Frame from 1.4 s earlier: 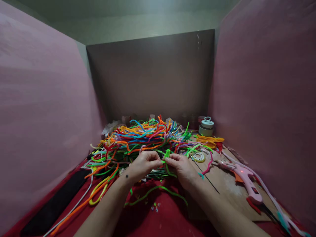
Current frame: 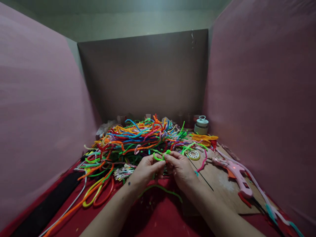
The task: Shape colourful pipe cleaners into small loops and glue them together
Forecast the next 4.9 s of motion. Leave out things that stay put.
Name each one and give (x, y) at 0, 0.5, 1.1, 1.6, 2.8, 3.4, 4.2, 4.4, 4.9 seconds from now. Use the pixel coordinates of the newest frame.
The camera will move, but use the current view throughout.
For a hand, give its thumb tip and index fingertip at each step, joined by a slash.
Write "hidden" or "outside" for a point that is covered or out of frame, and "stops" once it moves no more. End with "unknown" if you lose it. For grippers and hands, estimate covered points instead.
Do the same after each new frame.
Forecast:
green pipe cleaner with leaf-shaped loop: (163, 156) (163, 161) (163, 159) (165, 160) (159, 166) (160, 167) (160, 170) (160, 167) (158, 162)
left hand: (167, 161)/(165, 164) (163, 165)/(160, 168) (165, 164)/(162, 170) (166, 164)/(165, 168) (159, 161)/(159, 162) (161, 162)/(158, 167) (162, 161)/(158, 166) (160, 158)/(157, 165) (163, 162)/(158, 168)
right hand: (165, 154)/(166, 157) (165, 154)/(165, 157) (165, 155)/(166, 161) (166, 153)/(169, 162) (157, 170)/(162, 176) (157, 171)/(161, 177) (160, 168)/(162, 168) (159, 168)/(161, 172) (158, 170)/(162, 176)

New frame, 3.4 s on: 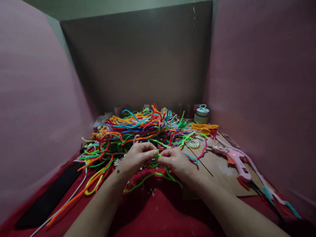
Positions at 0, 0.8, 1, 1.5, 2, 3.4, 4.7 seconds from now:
green pipe cleaner with leaf-shaped loop: (159, 156) (160, 159) (159, 156) (157, 151) (166, 166) (166, 147) (172, 139)
left hand: (160, 151)/(157, 156) (161, 150)/(157, 155) (160, 148)/(156, 154) (162, 151)/(157, 157) (162, 149)/(161, 152) (163, 152)/(160, 158) (160, 149)/(162, 147)
right hand: (156, 160)/(161, 166) (159, 157)/(161, 156) (158, 157)/(160, 160) (158, 159)/(161, 164) (159, 158)/(163, 164) (163, 150)/(167, 154) (169, 142)/(171, 144)

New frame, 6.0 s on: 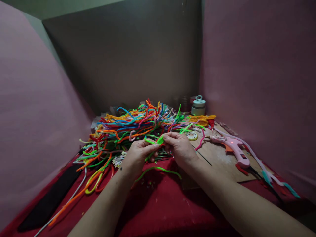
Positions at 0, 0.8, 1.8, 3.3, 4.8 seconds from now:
right hand: (162, 136)/(163, 139) (159, 139)/(163, 146) (163, 134)/(161, 138) (161, 136)/(164, 142) (162, 144)/(162, 144)

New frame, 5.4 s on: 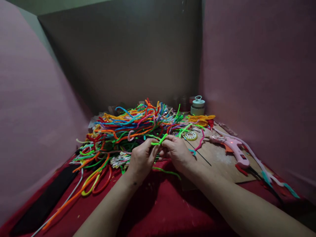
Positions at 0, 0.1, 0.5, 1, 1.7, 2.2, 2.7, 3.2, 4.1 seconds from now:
left hand: (159, 146)/(160, 145) (159, 147)/(160, 147) (160, 149)/(159, 150) (159, 147)/(160, 145) (160, 145)/(157, 151) (160, 144)/(159, 149) (160, 145)/(160, 138) (161, 147)/(162, 148) (159, 148)/(158, 152)
right hand: (163, 146)/(162, 144) (163, 146)/(162, 145) (163, 147)/(164, 147) (161, 146)/(162, 147) (161, 138)/(163, 142) (161, 137)/(163, 141) (158, 141)/(160, 145) (161, 141)/(164, 142) (160, 144)/(160, 147)

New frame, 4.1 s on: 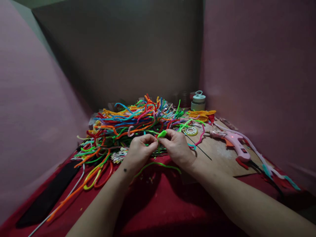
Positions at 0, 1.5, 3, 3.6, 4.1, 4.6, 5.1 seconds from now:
green pipe cleaner with leaf-shaped loop: (161, 134) (168, 133) (157, 137) (156, 138) (156, 137) (156, 137) (162, 132)
left hand: (158, 143)/(158, 147) (161, 139)/(164, 143) (159, 139)/(157, 150) (158, 140)/(157, 151) (159, 140)/(158, 148) (159, 139)/(160, 146) (159, 141)/(158, 143)
right hand: (159, 139)/(159, 141) (162, 134)/(167, 135) (158, 135)/(155, 138) (158, 135)/(159, 138) (159, 135)/(160, 136) (158, 132)/(159, 137) (164, 129)/(164, 132)

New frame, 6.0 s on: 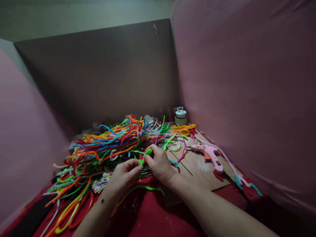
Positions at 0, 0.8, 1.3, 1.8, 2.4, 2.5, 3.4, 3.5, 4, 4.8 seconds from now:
green pipe cleaner with leaf-shaped loop: (147, 154) (173, 139) (182, 134) stops
long green pipe cleaner: (138, 186) (138, 186) (138, 186) (138, 186) (138, 186) (134, 192) (134, 176) (131, 180) (130, 169) (131, 173)
left hand: (146, 166)/(143, 170) (173, 124)/(173, 127) (174, 130)/(175, 131) (172, 129)/(174, 131) (125, 196)/(127, 197) (125, 200)/(126, 203) (132, 180)/(131, 185) (131, 181)/(129, 188) (124, 174)/(122, 181) (108, 161)/(106, 165)
right hand: (146, 155)/(145, 155) (133, 189)/(132, 187) (134, 188)/(131, 187) (133, 193)/(131, 190) (145, 154)/(149, 166) (145, 155)/(147, 166) (157, 135)/(150, 146) (159, 134)/(151, 142) (169, 129)/(162, 135) (154, 141)/(153, 147)

